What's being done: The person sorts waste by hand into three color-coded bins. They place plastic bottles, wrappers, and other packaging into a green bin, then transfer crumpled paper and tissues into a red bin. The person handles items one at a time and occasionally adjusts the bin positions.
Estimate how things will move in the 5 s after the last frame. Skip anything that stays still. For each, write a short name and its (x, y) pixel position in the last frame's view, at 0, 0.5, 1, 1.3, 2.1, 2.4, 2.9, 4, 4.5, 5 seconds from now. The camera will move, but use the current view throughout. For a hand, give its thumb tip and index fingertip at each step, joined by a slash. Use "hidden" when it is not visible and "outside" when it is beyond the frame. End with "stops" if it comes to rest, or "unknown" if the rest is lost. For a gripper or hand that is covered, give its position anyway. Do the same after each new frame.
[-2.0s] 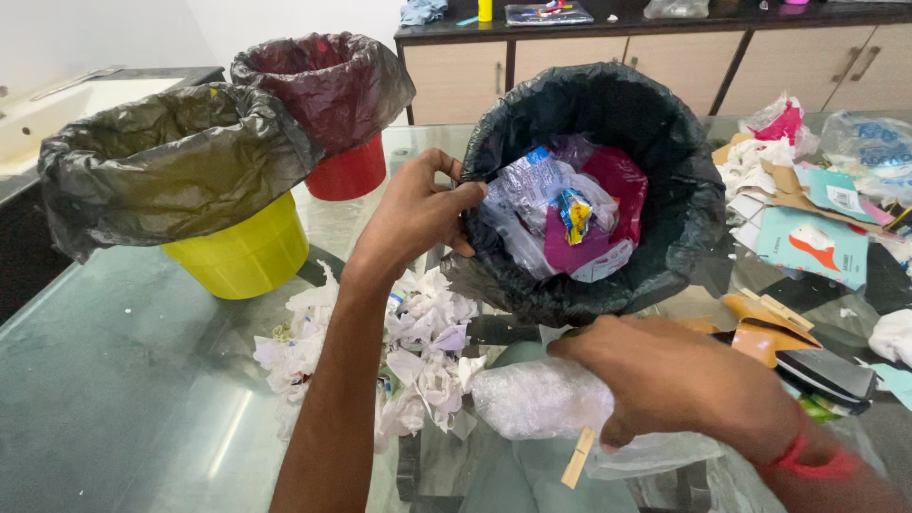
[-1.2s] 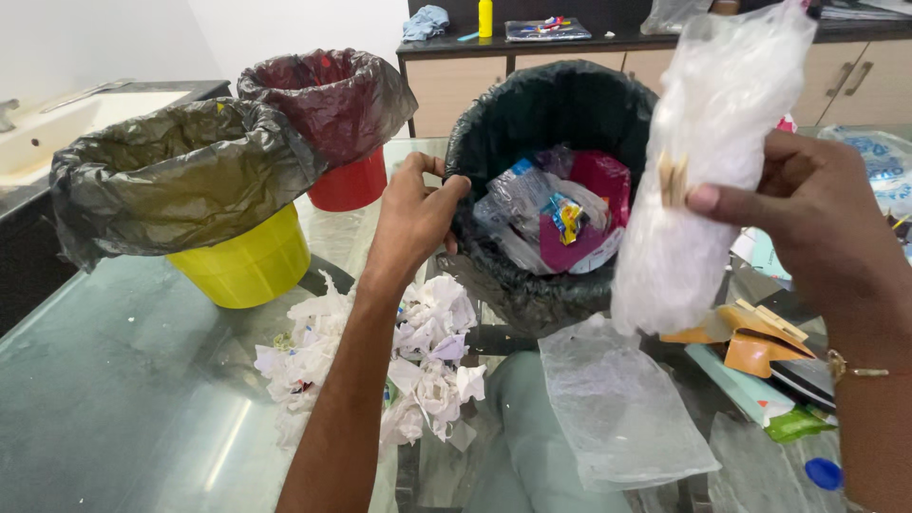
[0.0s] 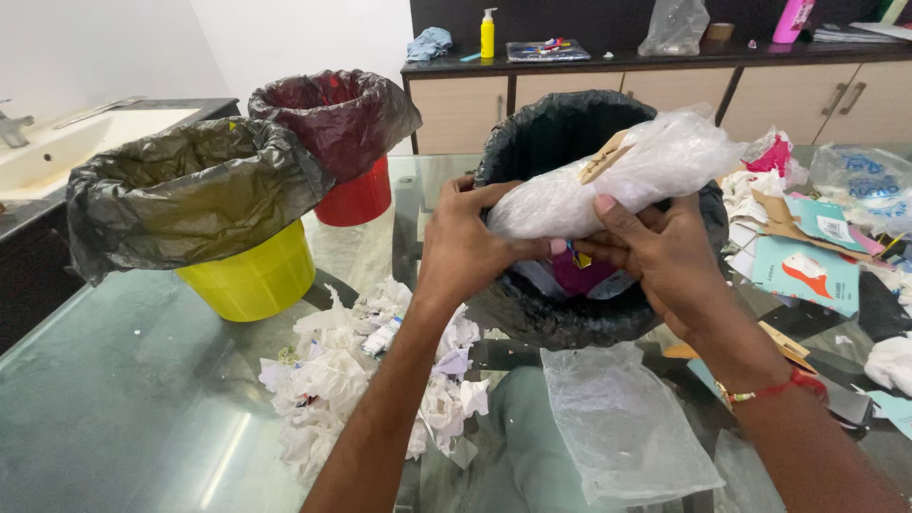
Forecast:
teal bin with black liner: (596, 225) (592, 225) (574, 211) (562, 210) (559, 210) (558, 210) (566, 209) (607, 232) (601, 228) (589, 235)
roll of clear plastic wrap: (616, 180) (576, 208) (578, 165) (567, 161) (564, 167) (565, 166) (572, 165) (551, 224) (536, 229) (549, 240)
wooden clothespin: (604, 157) (612, 185) (738, 191) (744, 263) (753, 362) (761, 370) (764, 380) stops
left hand: (567, 254)/(519, 182) (552, 255)/(521, 192) (537, 234)/(494, 195) (529, 228)/(485, 192) (527, 232)/(486, 199) (526, 233)/(486, 196) (530, 237)/(489, 195) (499, 258)/(528, 149) (500, 256)/(519, 154) (493, 249)/(510, 159)
right hand: (607, 203)/(638, 170) (610, 194)/(608, 168) (779, 178)/(765, 171) (762, 302)/(764, 291) (743, 347)/(759, 336) (761, 362)/(773, 350) (714, 215)/(749, 187) (564, 239)/(570, 196) (584, 222)/(583, 215) (606, 234)/(611, 204)

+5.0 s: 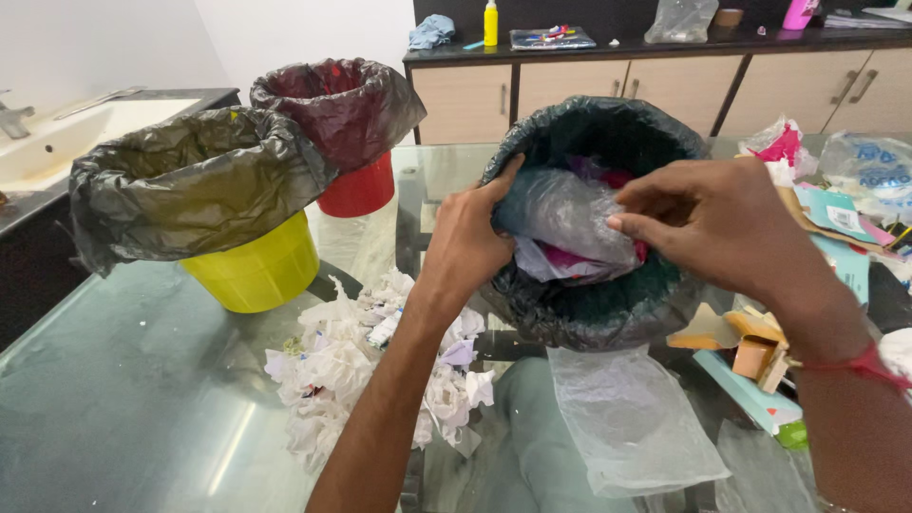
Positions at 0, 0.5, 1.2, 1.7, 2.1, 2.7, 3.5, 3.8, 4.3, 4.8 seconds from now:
teal bin with black liner: (598, 225) (584, 231) (582, 233) (572, 237) (606, 239) (623, 245) (609, 221) (603, 199) (573, 184) (550, 179)
flat clear plastic bag: (633, 423) (633, 423) (627, 418) (668, 266) (609, 212) (581, 230) (539, 238) (548, 222) outside outside
left hand: (502, 239)/(519, 149) (483, 243)/(500, 174) (480, 243)/(499, 189) (482, 241)/(504, 183) (513, 250)/(539, 177) (514, 249)/(547, 166) (496, 239)/(535, 162) (504, 221)/(521, 136) (487, 200)/(480, 123) (483, 166)/(427, 108)
right hand: (616, 224)/(621, 194) (653, 385)/(635, 330) (631, 359)/(612, 351) (732, 221)/(723, 198) (656, 236)/(644, 195) (570, 293)/(548, 236) (555, 285)/(519, 212) (566, 269)/(533, 184) (616, 286)/(608, 245) (628, 225)/(603, 200)

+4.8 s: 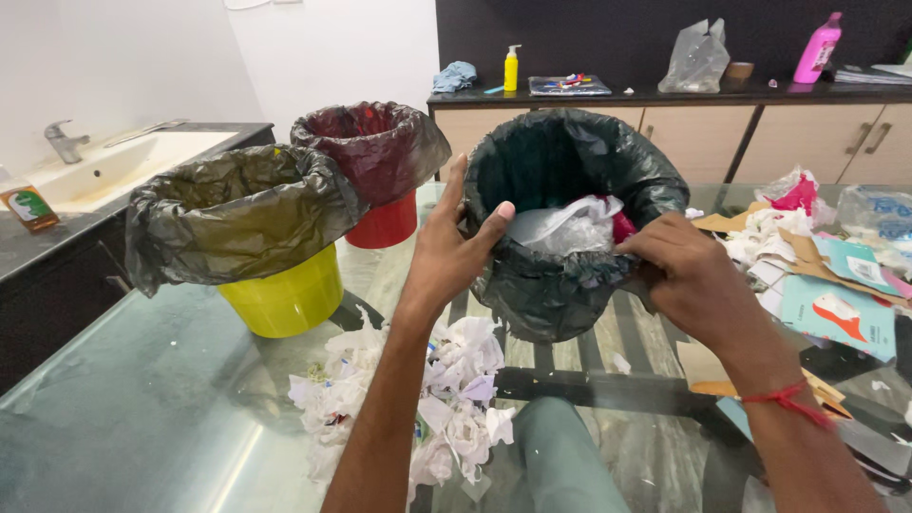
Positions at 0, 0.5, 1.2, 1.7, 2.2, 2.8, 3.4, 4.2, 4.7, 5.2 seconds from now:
teal bin with black liner: (573, 225) (534, 154) (248, 320) (167, 346) (161, 335) (128, 363) stops
yellow bin with black liner: (254, 238) (254, 238) (254, 238) (254, 238) (254, 238) (254, 238) (233, 221) (254, 201) (439, 143) (611, 196)
left hand: (509, 211)/(458, 157) (408, 191)/(372, 125) outside outside outside outside (145, 167)/(115, 144) (132, 140)/(92, 119) (319, 124)/(261, 107) (526, 212)/(496, 181)
right hand: (647, 270)/(622, 246) (609, 215)/(586, 188) (247, 321)/(214, 286) (109, 341)/(72, 309) (105, 322)/(63, 295) (163, 289)/(173, 230) (232, 248)/(216, 197) (326, 245)/(305, 227) (520, 218)/(503, 201) (680, 282)/(673, 258)

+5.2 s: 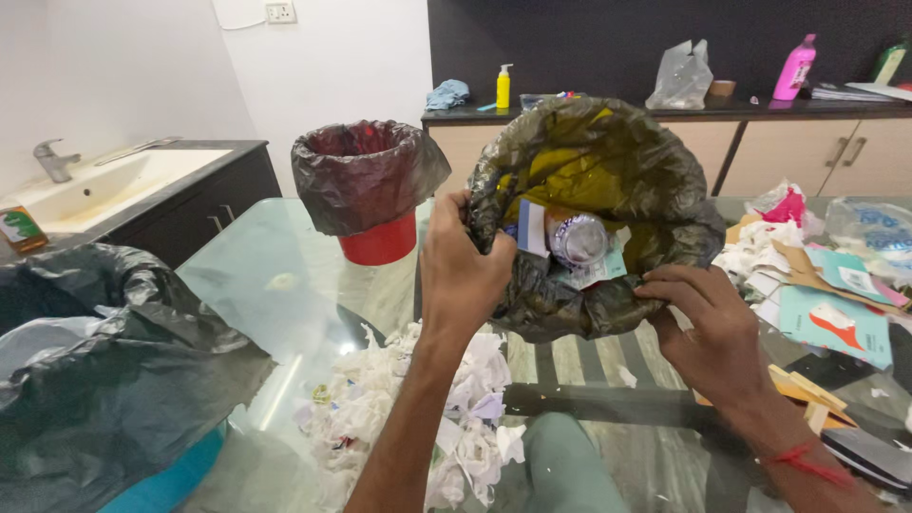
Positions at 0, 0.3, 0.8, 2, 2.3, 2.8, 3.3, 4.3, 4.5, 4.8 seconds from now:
yellow bin with black liner: (591, 219) (621, 246) (641, 289) (686, 305) (683, 304) (678, 305) (679, 308) (662, 269) (656, 265) (653, 268)
wooden clothespin: (815, 416) (815, 416) (815, 416) (850, 436) (860, 423) (777, 349) (678, 316) (640, 310) stops
left hand: (498, 235)/(470, 204) (529, 247)/(505, 217) (548, 279)/(541, 238) (605, 282)/(597, 249) (618, 267)/(602, 242) (612, 282)/(584, 260) (625, 293)/(596, 273) (548, 218)/(537, 203) (540, 220)/(527, 210) (545, 222)/(532, 220)
right hand: (656, 310)/(647, 286) (668, 341)/(662, 310) (736, 316)/(729, 301) (841, 432)/(864, 419) (870, 415)/(885, 404) (791, 367)/(809, 351) (646, 364)/(679, 368) (831, 424)/(835, 374) (882, 481)/(864, 380) (864, 453)/(844, 374)

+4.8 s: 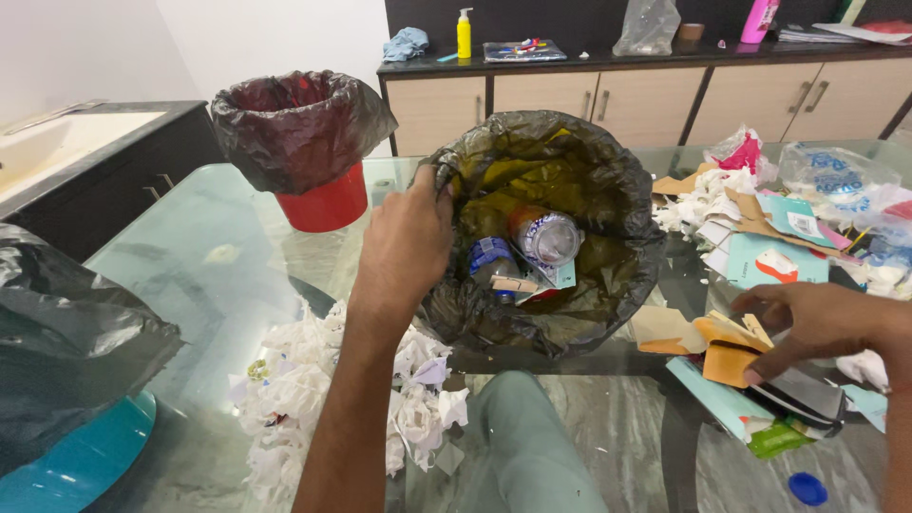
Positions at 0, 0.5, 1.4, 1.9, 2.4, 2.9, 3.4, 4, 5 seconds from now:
yellow bin with black liner: (539, 235) (542, 240) (551, 222) (551, 227) (541, 229) (575, 262) (575, 263) (585, 263) (570, 233)
flattened orange carton: (704, 342) (714, 347) (773, 159) (762, 164) (685, 201) (554, 227) (552, 227) (525, 217) (500, 206)
gray and black zip pouch: (798, 399) (798, 399) (798, 399) (798, 399) (798, 399) (798, 399) (798, 399) (798, 399) (758, 368)
left hand: (446, 189)/(434, 187) (449, 191)/(436, 189) (442, 184)/(433, 183) (442, 185)/(434, 183) (446, 186)/(436, 190) (487, 205)/(475, 203) (488, 202)/(476, 205) (488, 209)/(476, 207) (454, 197)/(443, 199)
right hand: (755, 381)/(741, 310) (682, 350)/(662, 322) (824, 137)/(789, 158) (824, 122)/(800, 135) (717, 151)/(742, 113) (611, 229)/(593, 187) (590, 240)/(577, 221) (560, 262)/(539, 245) (713, 358)/(701, 307)

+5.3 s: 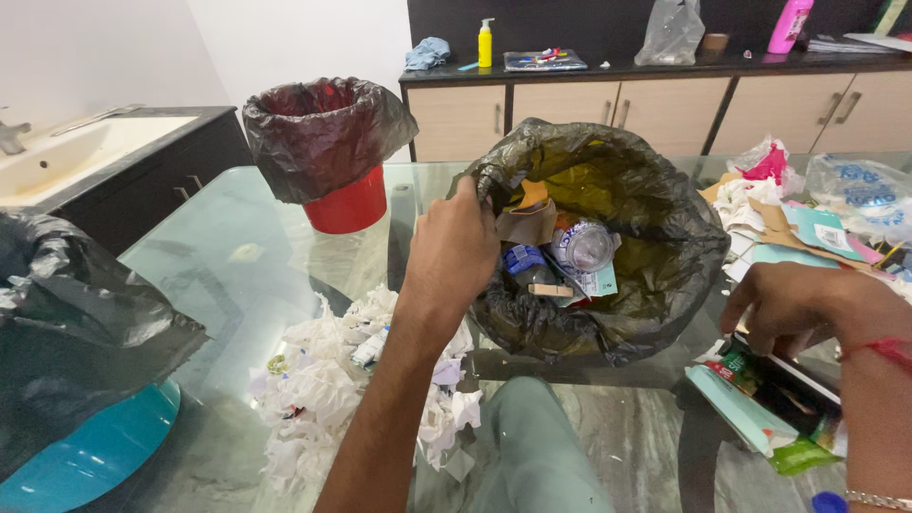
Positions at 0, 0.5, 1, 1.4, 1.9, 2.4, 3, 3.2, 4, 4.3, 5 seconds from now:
yellow bin with black liner: (596, 242) (597, 241) (597, 238) (585, 243) (593, 248) (605, 255) (633, 278) (633, 274) (603, 249) (591, 244) (591, 246)
gray and black zip pouch: (787, 373) (806, 300) (804, 226) (659, 206) (557, 231) (553, 237) (575, 278) (560, 269) (506, 235) stops
left hand: (486, 200)/(474, 208) (490, 196)/(478, 203) (491, 197)/(479, 205) (497, 205)/(487, 205) (493, 203)/(489, 203) (515, 217)/(510, 208) (538, 228)/(529, 218) (536, 229)/(529, 220) (492, 200)/(484, 201) (479, 201)/(472, 197) (482, 204)/(475, 202)
right hand: (767, 350)/(728, 333) (803, 291)/(793, 266) (842, 202)/(854, 218) (646, 267)/(678, 268) (595, 246)/(597, 233) (580, 261)/(584, 249) (572, 291)/(572, 273) (552, 313)/(539, 293) (718, 263)/(753, 267) (735, 306)/(759, 291) (760, 318)/(759, 311)

